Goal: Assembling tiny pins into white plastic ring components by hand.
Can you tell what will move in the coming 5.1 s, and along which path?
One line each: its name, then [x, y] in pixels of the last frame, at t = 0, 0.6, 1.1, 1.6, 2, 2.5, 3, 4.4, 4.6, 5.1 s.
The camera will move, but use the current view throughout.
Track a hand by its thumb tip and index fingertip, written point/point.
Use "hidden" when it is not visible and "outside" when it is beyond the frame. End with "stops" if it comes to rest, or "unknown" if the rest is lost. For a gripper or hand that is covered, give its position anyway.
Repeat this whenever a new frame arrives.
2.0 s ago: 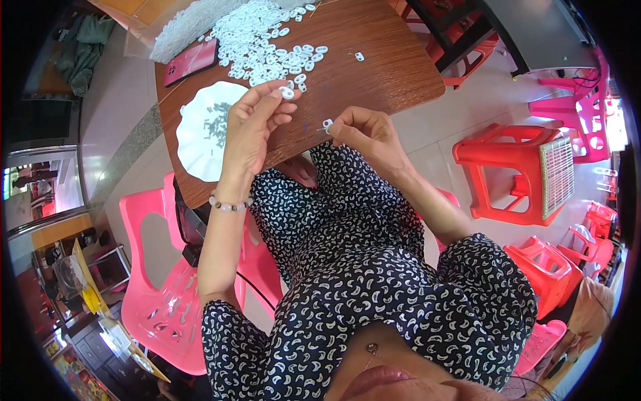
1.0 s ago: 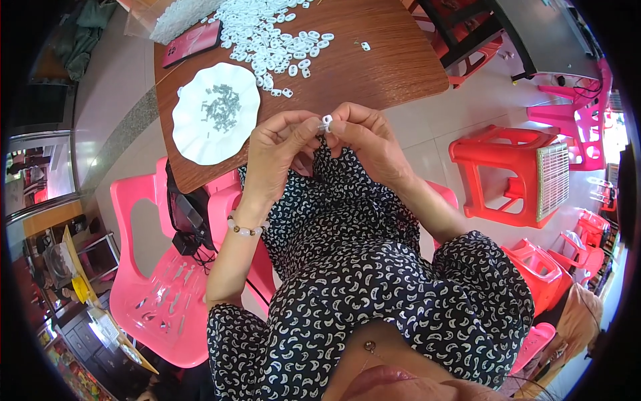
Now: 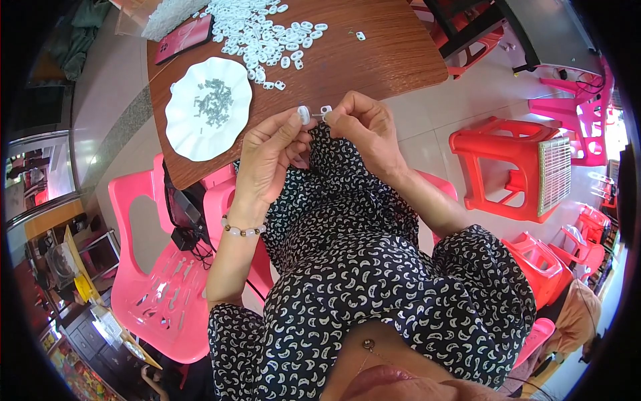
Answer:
white oval plastic ring: [303, 114] [303, 118] [303, 117] [303, 117] [307, 121] [306, 127] [307, 129] [317, 137] [320, 137] [324, 136]
small white plastic insert: [325, 111] [322, 114] [324, 113] [322, 114] [317, 119] [316, 128] [316, 131] [325, 142] [328, 142] [331, 140]
left hand: [294, 117]/[304, 110] [294, 120]/[302, 114] [296, 121]/[302, 114] [296, 120]/[302, 114] [300, 124]/[306, 116] [292, 129]/[306, 128] [294, 130]/[307, 133] [301, 137]/[318, 149] [304, 141]/[322, 148] [309, 141]/[326, 142]
right hand: [332, 115]/[337, 125] [328, 118]/[334, 129] [327, 119]/[334, 128] [326, 120]/[334, 129] [320, 126]/[328, 132] [314, 136]/[312, 117] [312, 139]/[310, 123] [328, 156]/[300, 130] [334, 156]/[301, 132] [338, 153]/[305, 134]

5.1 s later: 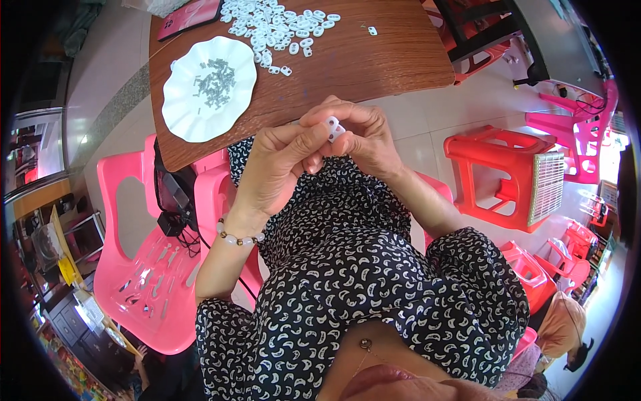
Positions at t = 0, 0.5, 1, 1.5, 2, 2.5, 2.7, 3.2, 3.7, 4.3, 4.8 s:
white oval plastic ring: [332, 125] [339, 126] [336, 130] [325, 108] [309, 102] [311, 114] [316, 126] [317, 134] stops
left hand: [316, 129]/[332, 133] [321, 130]/[335, 122] [320, 133]/[333, 127] [308, 109]/[320, 107] [297, 96]/[308, 101] [294, 113]/[308, 113] [299, 125]/[314, 135] [303, 136]/[315, 141] stops
right hand: [346, 144]/[311, 122] [352, 143]/[312, 122] [337, 146]/[310, 125] [327, 124]/[308, 115] [315, 121]/[296, 108] [318, 122]/[294, 116] [323, 131]/[295, 121] [327, 139]/[298, 127] [324, 141]/[296, 128] [328, 144]/[301, 133] [327, 144]/[299, 126]

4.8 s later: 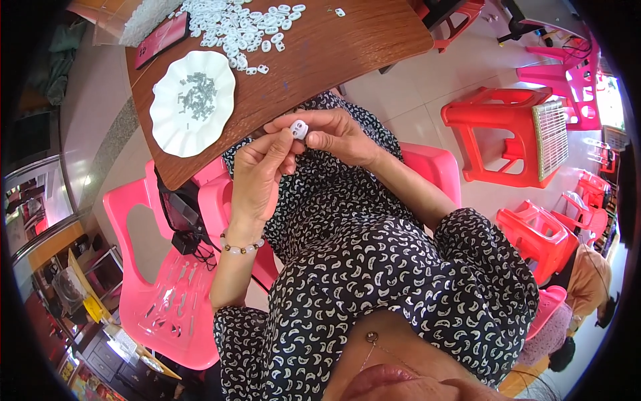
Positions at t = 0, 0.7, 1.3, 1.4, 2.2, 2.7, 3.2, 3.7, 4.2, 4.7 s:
white oval plastic ring: [298, 129] outside hidden hidden hidden hidden hidden hidden hidden hidden
small white plastic insert: [279, 46] [279, 46] [279, 46] [279, 46] [277, 51] [282, 82] [291, 127] [290, 125] [289, 116] [288, 109]
left hand: [283, 134]/[298, 135] [262, 141]/[281, 137] [250, 150]/[265, 146] [253, 148]/[268, 145] [266, 145]/[282, 142] [269, 137]/[284, 133] [286, 130]/[295, 129] [276, 133]/[286, 131] [186, 128]/[179, 127] [219, 119]/[221, 123]
right hand: [308, 135]/[278, 122] outside outside outside [281, 49]/[289, 43] [294, 68]/[294, 64] [296, 120]/[291, 118] [299, 127]/[296, 121] [296, 118]/[296, 114] [296, 114]/[290, 107]

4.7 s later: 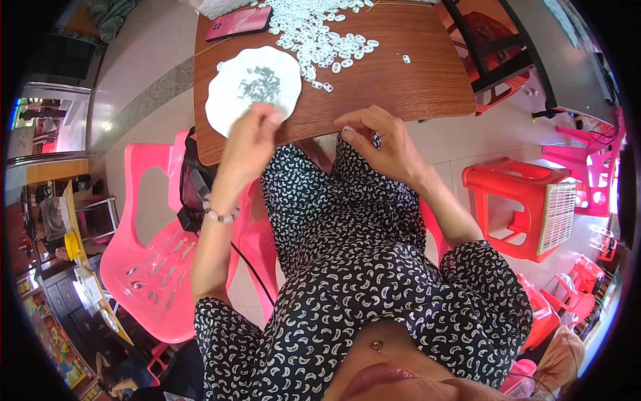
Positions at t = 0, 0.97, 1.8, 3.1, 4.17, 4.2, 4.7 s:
small white plastic insert: [348, 128] hidden [351, 132] [347, 142] stops
left hand: [279, 115]/[277, 119] [332, 141]/[343, 149] [331, 136]/[338, 142] [332, 141]/[338, 147] stops
right hand: [350, 135]/[347, 127] [352, 146]/[352, 140] [353, 136]/[350, 136] [348, 139]/[352, 148] stops

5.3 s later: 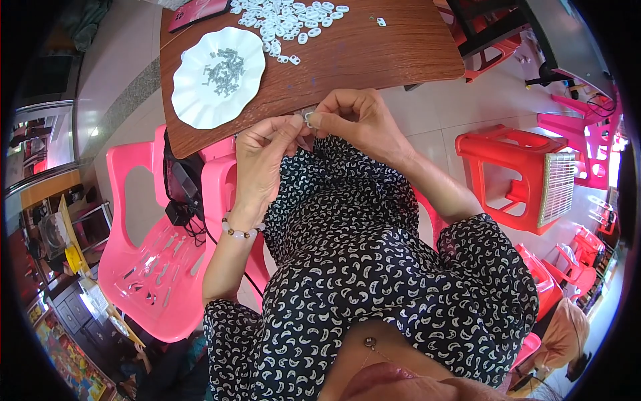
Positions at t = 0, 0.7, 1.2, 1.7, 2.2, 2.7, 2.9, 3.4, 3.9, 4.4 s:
small white plastic insert: [311, 119] [315, 112] [318, 107] [341, 82] [339, 84] [341, 84] [342, 84] [337, 94] [334, 95] [332, 97]
tiny metal pin: [305, 115] [306, 112] [310, 108] [331, 84] [330, 85] [331, 85] [333, 85] [327, 95] [325, 97] hidden
white oval plastic ring: [302, 38] [302, 38] [302, 38] [302, 38] [301, 39] [304, 69] [309, 71] [313, 92] [316, 95] [319, 97]
left hand: [297, 120]/[305, 123] [288, 116]/[307, 121] [290, 108]/[304, 110] [308, 43]/[295, 36] [302, 44]/[296, 40] [291, 69]/[303, 59] [295, 77]/[309, 72] [301, 92]/[316, 89] [302, 95]/[315, 94] [305, 96]/[318, 97]
right hand: [314, 117]/[321, 126] [320, 110]/[325, 116] [324, 106]/[326, 112] [347, 84]/[347, 93] [347, 83]/[345, 94] [348, 81]/[346, 94] [348, 81]/[346, 93] [342, 94]/[345, 102] [338, 96]/[344, 103] [335, 98]/[342, 104]

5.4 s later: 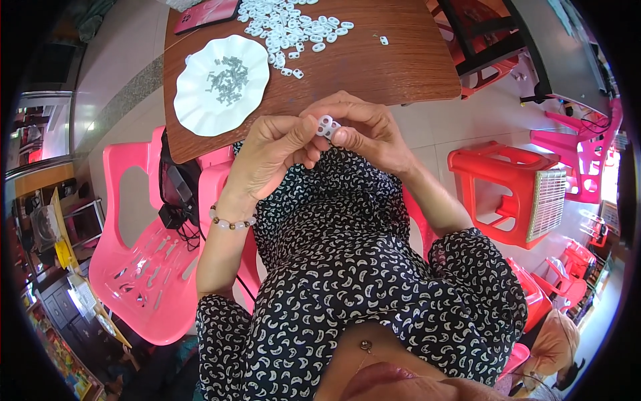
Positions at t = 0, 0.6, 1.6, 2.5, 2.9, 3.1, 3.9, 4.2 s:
white oval plastic ring: [324, 125] [328, 130] [332, 117] [326, 115] [328, 117] [325, 120] outside hidden
left hand: [305, 121]/[322, 139] [314, 126]/[325, 136] [315, 116]/[334, 127] [311, 111]/[327, 122] [314, 114]/[329, 129] [311, 116]/[326, 130] [279, 128]/[300, 133] [260, 138]/[281, 141]
right hand: [335, 135]/[313, 120] [335, 144]/[307, 117] [338, 123]/[311, 110] [329, 123]/[309, 104] [330, 123]/[312, 113] [332, 122]/[308, 113] outside outside

